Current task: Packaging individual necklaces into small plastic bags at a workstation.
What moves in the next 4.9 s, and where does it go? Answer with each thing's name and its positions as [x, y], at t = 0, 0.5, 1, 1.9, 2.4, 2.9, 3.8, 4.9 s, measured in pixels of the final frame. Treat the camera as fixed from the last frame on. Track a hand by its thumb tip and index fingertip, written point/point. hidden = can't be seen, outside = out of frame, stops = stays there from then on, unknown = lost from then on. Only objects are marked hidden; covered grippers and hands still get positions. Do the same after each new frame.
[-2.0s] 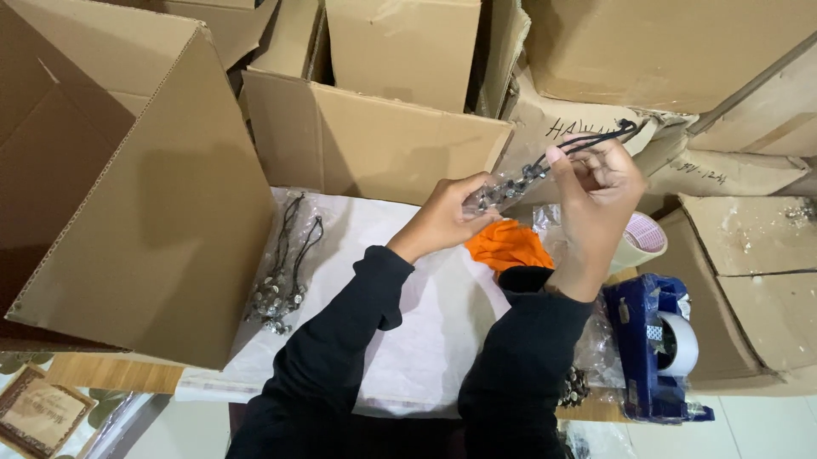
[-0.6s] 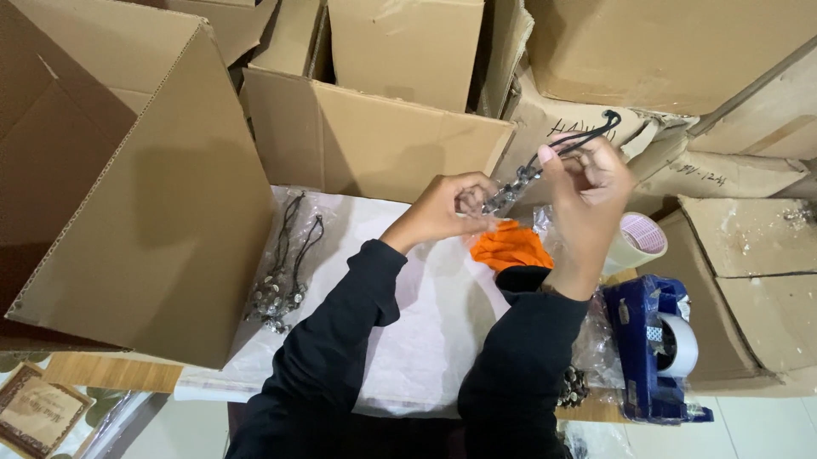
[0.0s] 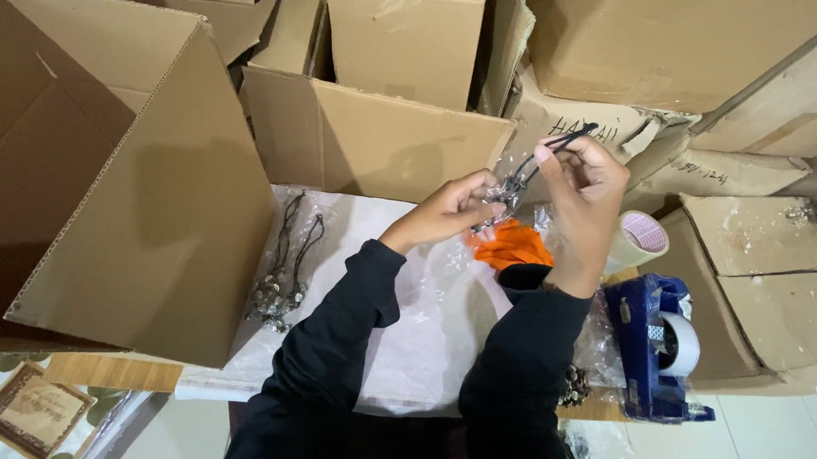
black cord necklace with silver beads: [523, 172] [524, 182] [521, 191] [512, 194] [512, 197] [511, 197] [506, 183] [554, 177]
small clear plastic bag: [483, 227] [486, 218] [484, 221] [484, 219] [486, 220] [487, 219] [491, 212] [514, 209]
left hand: [499, 209]/[502, 199] [506, 225]/[510, 198] [494, 239]/[510, 214] [493, 231]/[503, 213] [505, 233]/[511, 221] [507, 231]/[512, 211] [512, 221]/[520, 192] [479, 226]/[464, 227]
right hand: [537, 145]/[541, 142] [529, 153]/[536, 149] [536, 170]/[552, 152] [517, 169]/[534, 161] [528, 176]/[546, 172] [530, 165]/[552, 158] [514, 177]/[528, 163] [592, 153]/[588, 161]

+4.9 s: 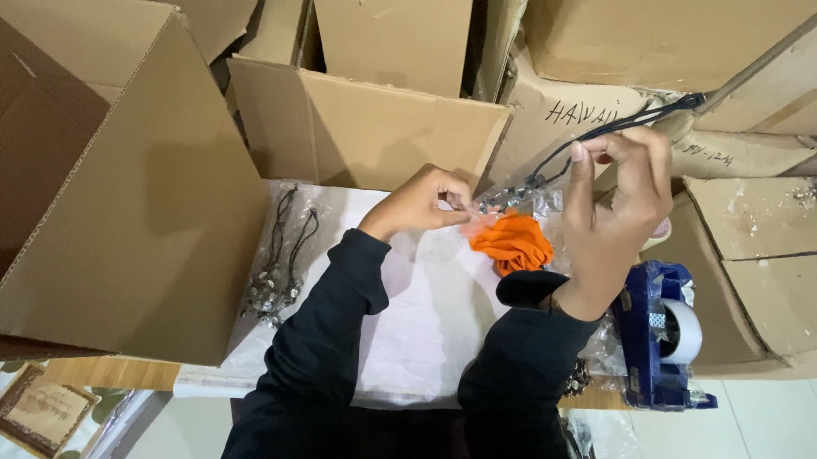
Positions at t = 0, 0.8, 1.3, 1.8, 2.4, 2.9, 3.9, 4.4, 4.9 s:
black cord necklace with silver beads: [549, 166] [538, 166] [502, 189] [489, 218] [469, 211] [453, 218] [441, 224] [440, 217] [439, 212]
small clear plastic bag: [508, 200] [509, 199] [502, 193] [497, 209] [483, 191] [468, 194] [448, 210] [448, 201] [446, 200]
left hand: [474, 218]/[459, 219] [476, 240]/[498, 199] [496, 230]/[507, 188] [487, 207]/[500, 173] [487, 204]/[491, 172] [474, 165]/[477, 151] [447, 170]/[470, 173] [471, 192]/[461, 114] [463, 186]/[462, 143]
right hand: [586, 140]/[582, 149] [562, 135]/[562, 142] [546, 132]/[560, 139] [556, 142]/[566, 149] [528, 130]/[532, 138] [484, 169]/[519, 113] [496, 183]/[490, 185] [474, 170]/[494, 153] [462, 182]/[482, 168]

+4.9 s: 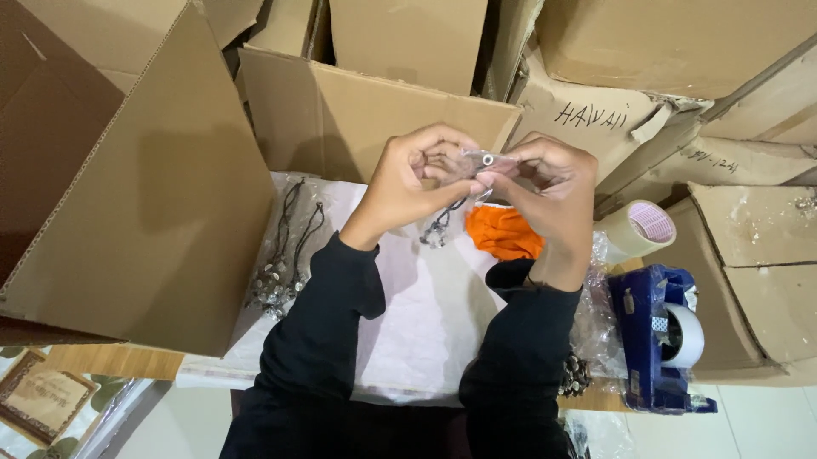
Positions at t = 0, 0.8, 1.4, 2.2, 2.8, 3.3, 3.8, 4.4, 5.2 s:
black cord necklace with silver beads: [452, 209] [469, 207] [419, 249] [407, 257] [383, 257] [378, 254] [379, 252] [377, 252] [402, 263]
small clear plastic bag: [460, 198] [472, 199] [418, 240] [407, 250] [383, 251] [378, 248] [379, 246] [376, 247] [402, 254]
piece of clear tape: hidden hidden hidden hidden hidden hidden [705, 427] [691, 426] [651, 419]
left hand: [477, 184]/[478, 141] [475, 178]/[476, 161] [415, 214]/[410, 206] [408, 212]/[404, 213] [384, 220]/[373, 220] [376, 219]/[370, 217] [376, 219]/[369, 216] [374, 219]/[366, 216] [400, 222]/[396, 218]
right hand: [476, 180]/[497, 167] [491, 177]/[507, 159] [629, 335]/[649, 352] [737, 452]/[723, 455] [720, 408]/[709, 419] [727, 432]/[715, 438] [713, 431]/[706, 445] [696, 426]/[697, 446] [649, 426]/[642, 432]

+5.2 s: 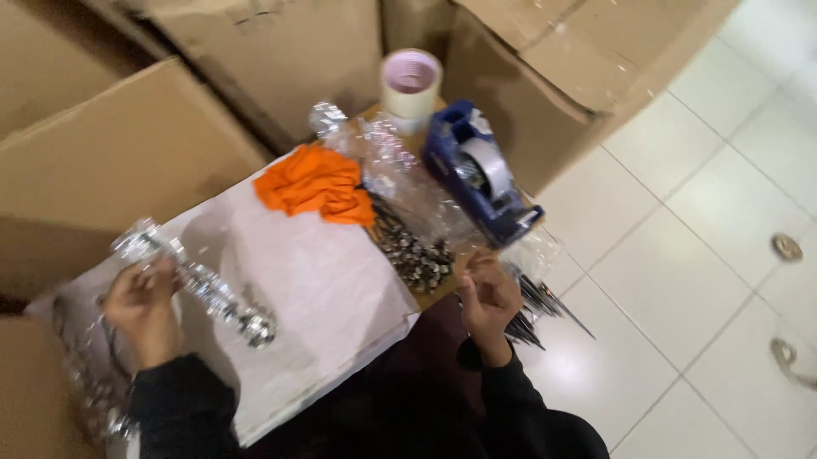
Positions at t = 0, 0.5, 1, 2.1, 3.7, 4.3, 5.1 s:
black cord necklace with silver beads: [208, 291] [216, 283] [202, 288] [218, 280] [86, 336] [86, 351] [86, 351]
small clear plastic bag: [200, 284] [210, 276] [198, 281] [215, 272] [81, 323] [84, 346] [84, 346]
piece of clear tape: [465, 268] [350, 303] [177, 263] [202, 243] hidden hidden hidden
left hand: [166, 261]/[158, 261] [171, 255]/[159, 245] [164, 258]/[153, 248] [177, 252]/[173, 239] [150, 271]/[130, 282] [143, 291]/[138, 266] [182, 223]/[184, 218]
right hand: [463, 276]/[466, 281] [326, 295]/[339, 256] [190, 294]/[187, 288] [205, 245]/[199, 238] [77, 299]/[87, 287] [99, 348]/[85, 319] [396, 218]/[407, 202]

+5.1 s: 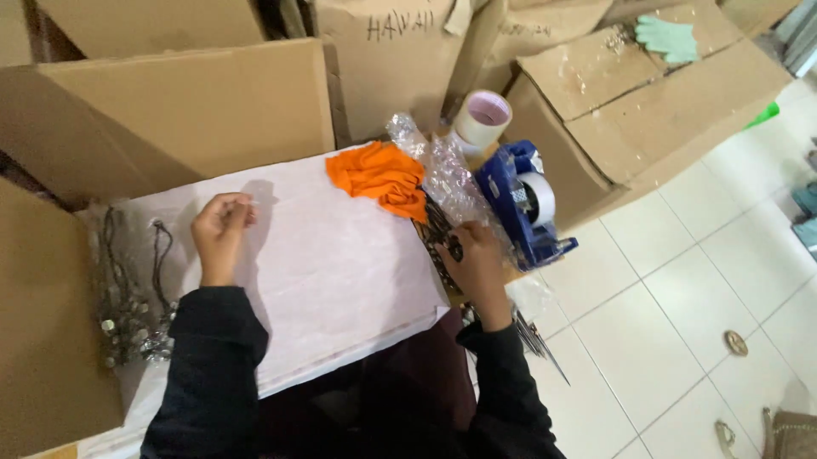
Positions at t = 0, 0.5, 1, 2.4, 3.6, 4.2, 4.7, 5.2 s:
black cord necklace with silver beads: hidden [450, 244] [463, 218] [269, 238] [253, 244] [262, 245] [271, 241] [278, 236]
left hand: [244, 202]/[247, 198] [244, 208]/[249, 208] [237, 212]/[242, 212] [222, 208]/[233, 217] [234, 209]/[234, 208] [236, 207]/[240, 206] [242, 209]/[245, 212] [232, 212]/[219, 195]
right hand: [438, 244]/[450, 233] [451, 244]/[457, 241] [484, 221]/[484, 217] [272, 201]/[266, 184] [241, 210]/[238, 210] [255, 201]/[250, 210] [253, 200]/[259, 200] [267, 190]/[265, 180]

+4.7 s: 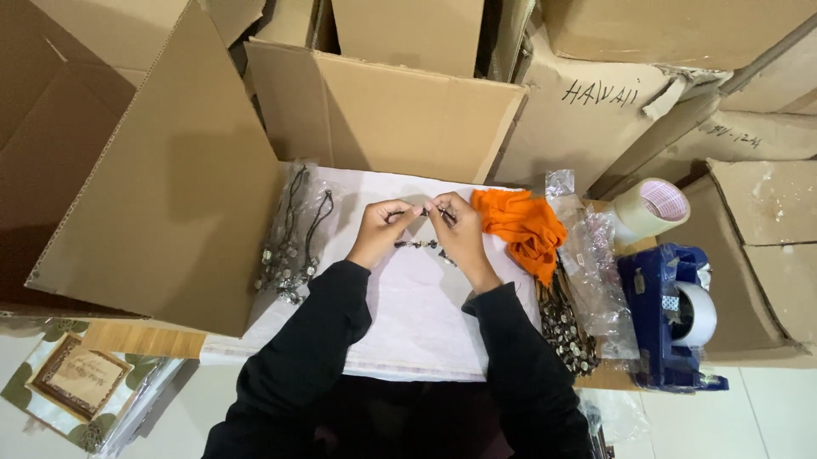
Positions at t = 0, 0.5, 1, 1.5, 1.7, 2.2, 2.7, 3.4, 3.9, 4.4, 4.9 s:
black cord necklace with silver beads: [428, 245] [434, 244] [440, 245] [439, 246] [439, 246] [438, 246] [402, 223] [450, 217] [430, 256] [435, 260] [426, 247]
orange cloth: [522, 227] [522, 227] [522, 227] [529, 224] [531, 226] [495, 215] [490, 223] [461, 272] [447, 281] [470, 243] [465, 215]
left hand: [420, 209]/[420, 212] [409, 207]/[406, 189] [414, 225]/[412, 204] [402, 216]/[404, 207] [399, 213]/[399, 205] [403, 196]/[406, 194] [428, 183]/[433, 181] [472, 162]/[478, 153] [463, 171]/[472, 165] [454, 158]/[458, 149] [443, 166]/[447, 150]
right hand: [428, 204]/[433, 206] [444, 200]/[448, 192] [438, 211]/[436, 201] [490, 219]/[505, 205] [493, 204]/[499, 203] [524, 184]/[527, 182] [515, 184]/[512, 180] [435, 254]/[422, 244] [416, 262]/[408, 254] [476, 199]/[479, 186] [494, 181]/[502, 158]

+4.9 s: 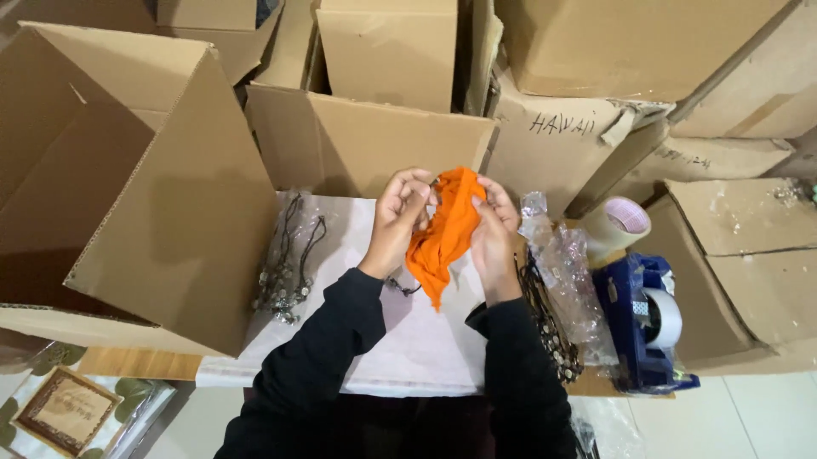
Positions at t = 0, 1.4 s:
orange cloth: [446, 232] [424, 250]
left hand: [423, 188]/[427, 174] [420, 217]/[420, 213]
right hand: [470, 200]/[476, 180] [427, 214]/[431, 203]

